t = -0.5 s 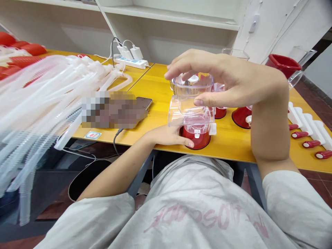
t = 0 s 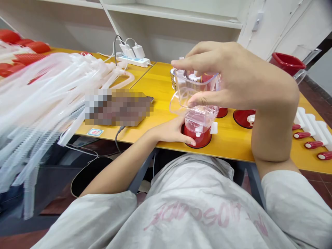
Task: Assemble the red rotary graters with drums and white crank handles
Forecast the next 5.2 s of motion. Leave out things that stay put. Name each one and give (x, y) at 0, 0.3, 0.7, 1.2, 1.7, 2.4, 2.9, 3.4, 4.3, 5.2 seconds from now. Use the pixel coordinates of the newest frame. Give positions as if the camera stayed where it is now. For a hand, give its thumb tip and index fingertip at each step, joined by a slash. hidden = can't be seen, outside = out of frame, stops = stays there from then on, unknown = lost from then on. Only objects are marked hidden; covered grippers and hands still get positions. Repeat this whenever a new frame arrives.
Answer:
clear plastic grater hopper: (196, 100) (198, 100) (197, 100) (201, 99) (199, 97) (187, 86) (185, 86) (182, 79) stops
red grater base: (197, 134) (197, 134) (197, 134) (197, 134) (197, 135) (191, 127) (189, 126) (184, 122) stops
left hand: (195, 148)/(202, 118) (195, 148)/(202, 115) (195, 148)/(204, 114) (196, 148)/(204, 116) (200, 142)/(205, 116) (196, 132)/(196, 105) (197, 127)/(194, 100) (194, 123)/(192, 102) (194, 124)/(190, 100) (197, 123)/(190, 106)
right hand: (189, 103)/(166, 77) (181, 97)/(175, 74) (172, 95)/(189, 71) (191, 91)/(192, 76) (189, 93)/(193, 74) (173, 83)/(179, 61) (170, 79)/(175, 62) (193, 122)/(191, 113) (198, 120)/(203, 119) (192, 116)/(201, 126)

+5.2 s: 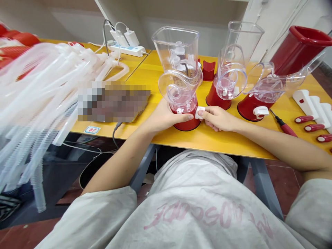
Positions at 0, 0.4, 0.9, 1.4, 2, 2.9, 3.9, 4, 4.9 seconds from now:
clear plastic grater hopper: (178, 69) (178, 70) (175, 61) (177, 69) (177, 69) (175, 71) (166, 63) (173, 71) hidden
red grater base: (185, 117) (185, 117) (184, 114) (185, 117) (185, 115) (185, 115) (181, 111) (181, 114) (183, 113)
left hand: (198, 118)/(190, 99) (199, 116)/(189, 94) (196, 115)/(187, 93) (196, 118)/(191, 98) (195, 118)/(189, 95) (195, 117)/(187, 97) (190, 112)/(178, 84) (189, 115)/(178, 88) unknown
right hand: (192, 110)/(202, 121) (191, 117)/(202, 117) (196, 118)/(206, 113) (198, 117)/(200, 110) (197, 110)/(202, 112) (193, 106)/(202, 112) (199, 116)/(194, 108) (199, 118)/(192, 111) (195, 126)/(190, 126)

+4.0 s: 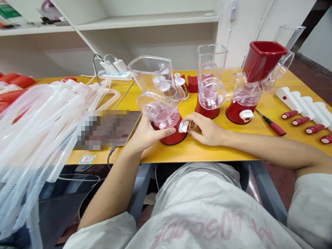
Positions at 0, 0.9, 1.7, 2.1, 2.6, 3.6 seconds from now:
clear plastic grater hopper: (157, 92) hidden (155, 100) (159, 98) (152, 89) (154, 91)
red grater base: (172, 129) (173, 128) (175, 133) (177, 132) (172, 121) (172, 125)
red grater with clear hopper: (210, 84) (210, 84) (210, 84) (210, 84) (208, 86) (229, 68)
right hand: (190, 130)/(182, 124) (186, 139)/(182, 139) (189, 128)/(182, 123) (236, 41)/(230, 34) (207, 70)/(193, 38) (230, 41)/(238, 33)

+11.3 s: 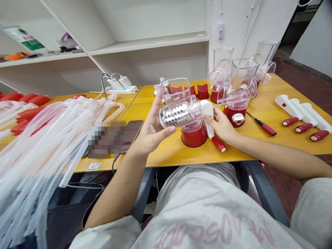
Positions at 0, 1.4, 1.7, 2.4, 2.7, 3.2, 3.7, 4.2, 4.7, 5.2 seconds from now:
clear plastic grater hopper: hidden (168, 103) (169, 103) (171, 103) (171, 103) (172, 103) (173, 103) (173, 102) (175, 102) (172, 102)
white crank handle with red grip: (210, 123) (203, 134) (205, 133) (209, 125) (209, 123) stops
right hand: (202, 114)/(202, 108) (202, 131)/(197, 135) (203, 133)/(197, 136) (206, 132)/(210, 135) (208, 128)/(213, 129) (207, 129)/(214, 129) (208, 130)/(216, 129) unknown

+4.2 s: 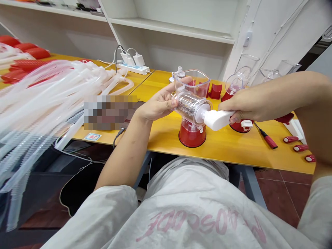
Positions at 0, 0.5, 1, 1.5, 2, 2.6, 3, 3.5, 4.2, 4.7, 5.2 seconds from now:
clear plastic grater hopper: (191, 94) (193, 94) (191, 94) (189, 94) (184, 88) (179, 85) (179, 85) (179, 85) (181, 84) stops
perforated metal grater drum: (191, 107) (193, 107) (191, 107) (190, 106) (185, 100) (181, 95) (182, 95) (182, 96) stops
white crank handle with red grip: (225, 120) (225, 121) (225, 121) (241, 141) (226, 115) (229, 113) (233, 113) (223, 119) (224, 120) (224, 120) (215, 127)
left hand: (179, 103)/(189, 80) (179, 102)/(189, 80) (179, 103)/(189, 81) (177, 102)/(187, 88) (169, 94)/(173, 78) (169, 91)/(171, 76) (170, 90)/(173, 78) (169, 91)/(172, 79) (171, 92)/(174, 79) (171, 93)/(174, 80) (168, 90)/(172, 82)

